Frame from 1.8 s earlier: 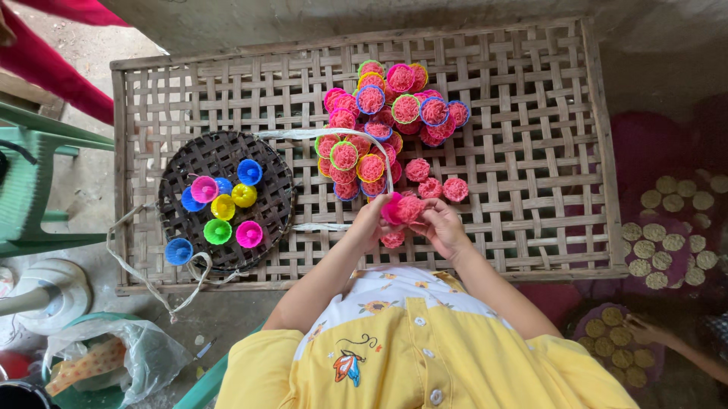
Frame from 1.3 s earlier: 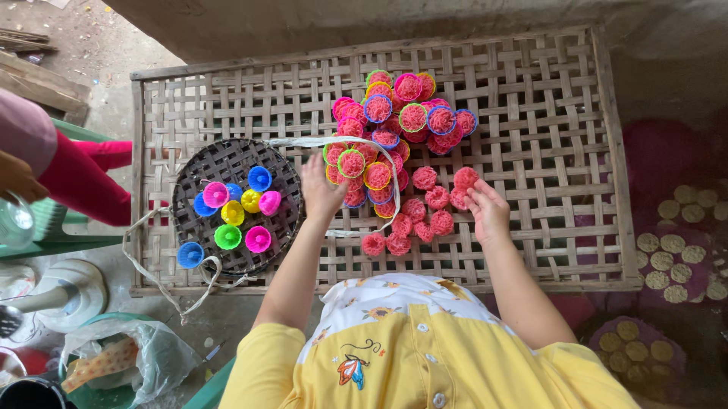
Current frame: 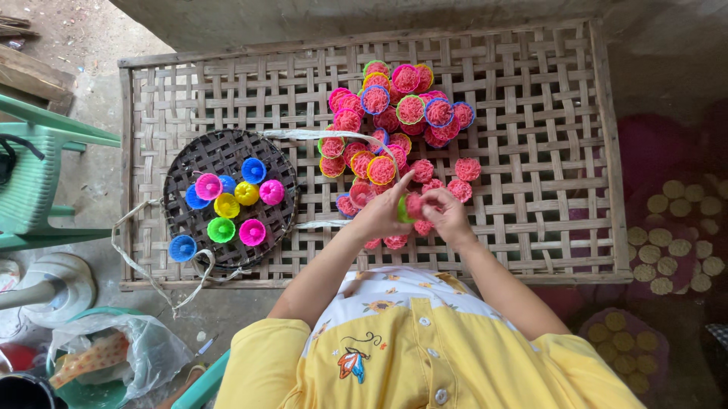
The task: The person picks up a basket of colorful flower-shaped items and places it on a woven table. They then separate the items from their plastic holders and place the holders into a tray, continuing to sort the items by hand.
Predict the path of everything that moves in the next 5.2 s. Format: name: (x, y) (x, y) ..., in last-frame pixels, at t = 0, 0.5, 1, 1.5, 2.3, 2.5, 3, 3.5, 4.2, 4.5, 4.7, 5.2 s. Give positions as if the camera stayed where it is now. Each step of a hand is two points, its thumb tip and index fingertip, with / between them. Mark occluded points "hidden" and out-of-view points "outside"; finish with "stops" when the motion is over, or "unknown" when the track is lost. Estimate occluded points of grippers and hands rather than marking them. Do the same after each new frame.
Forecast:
green plastic mold: (403, 209) (391, 183) (323, 181) (260, 213) stops
translucent red plastic mold: hidden hidden (366, 190) (369, 190) (362, 196) (393, 221) (243, 193) (242, 218) stops
green plastic mold: hidden hidden hidden hidden (376, 186) (410, 230) (431, 221) (385, 225) (386, 233) (391, 244) (394, 233) (259, 205)
pink noodle cake: (415, 206) (483, 184) (492, 183) stops
pink noodle cake: hidden hidden (446, 206) (491, 201) (491, 209) stops
pink noodle cake: hidden hidden hidden hidden (384, 182) (418, 222) (440, 215) (397, 218) (405, 224) (411, 218) (409, 226) (518, 203)
left hand: (409, 228)/(409, 169) (399, 180)/(379, 163) (333, 178)/(311, 167) (368, 184)/(359, 170) (359, 192)/(364, 180) (390, 210)/(397, 199) (259, 179)/(235, 180) (387, 195)/(411, 196) (390, 196)/(414, 211) (399, 201)/(418, 212) (390, 197)/(415, 213) (327, 189)/(302, 171)
right hand: (425, 205)/(422, 197) (456, 183)/(464, 170) (448, 198)/(446, 189) (484, 188)/(506, 174) (454, 207)/(453, 192) (423, 210)/(415, 198) (443, 209)/(439, 196) (404, 232)/(411, 204) (413, 233)/(412, 221) (406, 239)/(405, 226) (416, 230)/(414, 221) (515, 202)/(532, 197)

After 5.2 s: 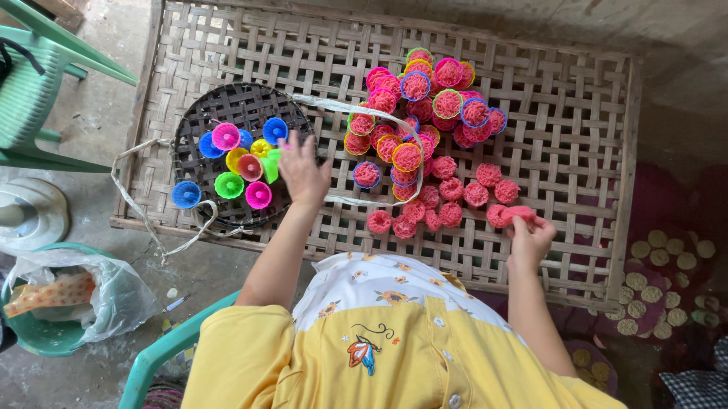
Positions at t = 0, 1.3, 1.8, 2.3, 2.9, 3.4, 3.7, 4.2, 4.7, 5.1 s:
green plastic mold: (274, 158) (294, 170) stops
blue plastic mold: (366, 175) (403, 222) (376, 192) (292, 111) stops
yellow plastic mold: (407, 157) (407, 157) (407, 157) (409, 159) (417, 190) (424, 193) (426, 191) (431, 196) (335, 152) (252, 131)
pink noodle cake: (520, 216) (501, 202) hidden hidden hidden hidden hidden hidden hidden hidden
pink noodle cake: (366, 175) hidden (505, 196) (524, 209) (525, 215) stops
pink noodle cake: (407, 157) (407, 157) (407, 157) (410, 159) (417, 190) (427, 192) (433, 194) (439, 198) (516, 174) (519, 165)
left hand: (335, 164)/(315, 140) (412, 228)/(415, 206) (371, 206)/(381, 174) (405, 181)/(400, 141) (411, 208)/(423, 170) (425, 212)/(442, 163) (428, 209)/(438, 172) (425, 212)/(433, 176) (337, 159)/(320, 128) (383, 193)/(366, 151)
right hand: (516, 214)/(533, 213) (423, 222)/(418, 212) (512, 204)/(517, 197) (511, 202)/(513, 194) (425, 212)/(425, 192) (429, 200)/(431, 186) (448, 196)/(445, 188) (436, 199)/(436, 192) (518, 173)/(522, 171) (493, 173)/(496, 165)

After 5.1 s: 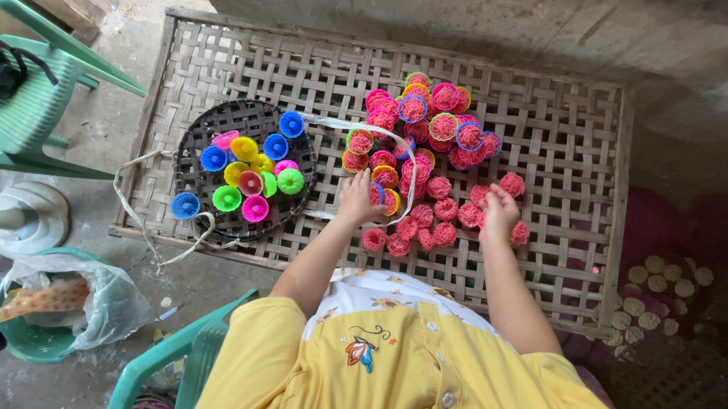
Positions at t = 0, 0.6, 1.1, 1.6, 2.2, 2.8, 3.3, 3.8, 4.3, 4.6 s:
blue plastic mold: (377, 194) (392, 207) (391, 219) (397, 234) (405, 235) (401, 229) (338, 193) (357, 193) (399, 215) (401, 216)
yellow plastic mold: (391, 202) (412, 216) (475, 215) (461, 211) (433, 214) (420, 214) (339, 170) (282, 161) stops
pink noodle cake: hidden (409, 217) (468, 211) (455, 211) (433, 214) (431, 212) (476, 194) (486, 195) stops
pink noodle cake: (374, 195) (387, 208) hidden hidden hidden hidden hidden (357, 194) (391, 210) (415, 220)
left hand: (381, 206)/(366, 165) (399, 221)/(388, 184) (389, 214)/(396, 204) (413, 210)/(419, 215) (423, 215)/(427, 216) (422, 205)/(422, 211) (329, 157)/(333, 169) (344, 169)/(355, 173) (399, 196)/(411, 200) (401, 196)/(409, 200)
right hand: (490, 190)/(492, 182) (414, 215)/(410, 196) (456, 219)/(479, 203) (464, 208)/(459, 194) (449, 209)/(448, 198) (438, 217)/(438, 211) (482, 191)/(486, 187) (430, 199)/(430, 189) (405, 220)/(403, 206) (411, 218)/(411, 208)

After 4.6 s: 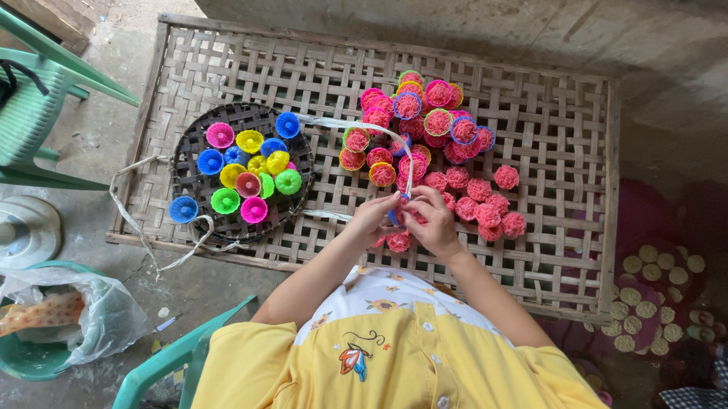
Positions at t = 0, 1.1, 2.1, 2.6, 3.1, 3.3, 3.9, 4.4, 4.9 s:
blue plastic mold: (396, 212) (263, 181) (246, 167) stops
yellow plastic mold: (382, 174) (382, 174) (373, 198) (400, 213) (408, 219) (400, 215) (283, 170) (291, 211) (291, 211)
pink plastic mold: hidden hidden (382, 191) (386, 189) (386, 189) (386, 189) (386, 189) (389, 193) (397, 218)
pink noodle cake: (409, 216) (480, 234) hidden hidden hidden hidden hidden hidden hidden
pink noodle cake: (382, 174) (382, 174) (374, 202) (407, 213) (419, 213) (432, 212) (493, 221) hidden hidden
left hand: (395, 195)/(403, 198) (322, 169)/(304, 153) (372, 191)/(371, 186) (396, 201)/(407, 202) (410, 200)/(411, 204) (395, 196)/(401, 205) (309, 167)/(288, 158) (391, 201)/(393, 175) (389, 208)/(402, 208)
right hand: (405, 215)/(406, 206) (480, 229)/(481, 224) (437, 234)/(434, 225) (408, 225)/(405, 208) (426, 217)/(425, 207) (447, 220)/(445, 208) (501, 234)/(499, 229) (471, 246)/(473, 241) (406, 230)/(404, 215)

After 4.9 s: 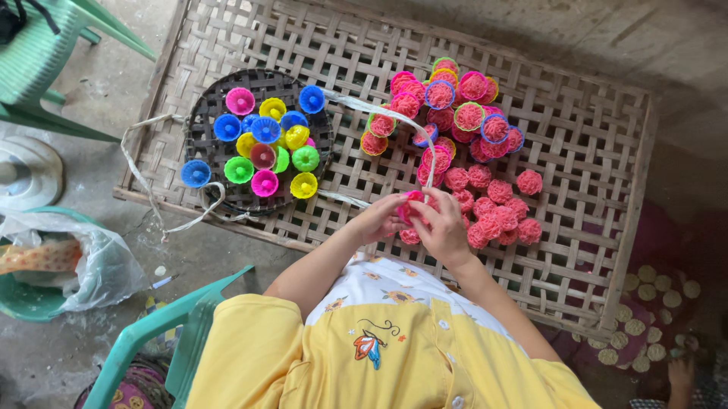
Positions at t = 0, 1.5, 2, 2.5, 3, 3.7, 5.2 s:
pink plastic mold: (409, 207) (287, 157) (260, 158) stops
pink plastic mold: hidden hidden hidden (417, 168) (370, 189) (398, 200) (412, 191)
pink plastic mold: hidden hidden hidden (407, 183) (370, 205) (385, 219) (379, 217)
yellow plastic mold: hidden hidden hidden (430, 159) (382, 178) (380, 191) (382, 195)
blue plastic mold: (425, 135) (425, 135) (425, 135) (418, 142) (414, 151) stops
white basket strap: (425, 135) (425, 135) (425, 135) (413, 138) (371, 183) (412, 172) (412, 172)
pink noodle cake: (415, 208) (505, 237) (484, 257) (482, 257) (487, 257) (497, 257) (497, 257)
left hand: (401, 195)/(413, 196) (297, 149)/(278, 144) (430, 155)/(421, 147) (408, 162)/(402, 154) (362, 172)/(375, 174) (388, 174)/(406, 188) (382, 175)/(399, 187)
right hand: (416, 220)/(417, 204) (505, 241)/(519, 235) (516, 243)/(522, 243) (473, 270)/(489, 259) (463, 225)/(468, 223) (413, 209)/(412, 197) (424, 198)/(419, 194)

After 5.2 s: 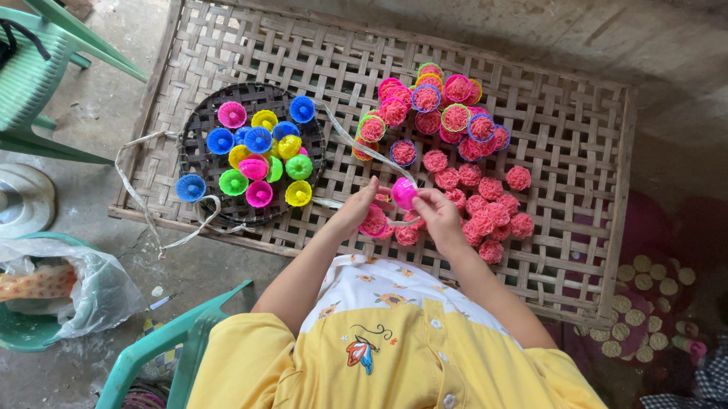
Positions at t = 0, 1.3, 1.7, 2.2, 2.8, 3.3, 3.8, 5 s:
pink plastic mold: (404, 193) (273, 163) stops
pink plastic mold: (373, 222) (382, 227) (389, 225) (385, 238) (396, 218) (405, 212) (417, 218) (327, 162)
pink noodle cake: (373, 222) hidden (392, 224) hidden hidden (415, 215) hidden (532, 200)
left hand: (374, 180)/(391, 191) (372, 177)/(388, 161) (380, 171)/(397, 172) (390, 187)/(399, 212) (402, 243)/(406, 182) (410, 234)/(402, 173) (406, 233)/(429, 189) (375, 219)/(376, 181)
right hand: (415, 200)/(411, 196) (393, 233)/(381, 219) (405, 224)/(402, 216) (395, 246)/(391, 225) (403, 229)/(401, 217) (423, 215)/(421, 209) (432, 212)/(415, 204) (514, 194)/(513, 192)

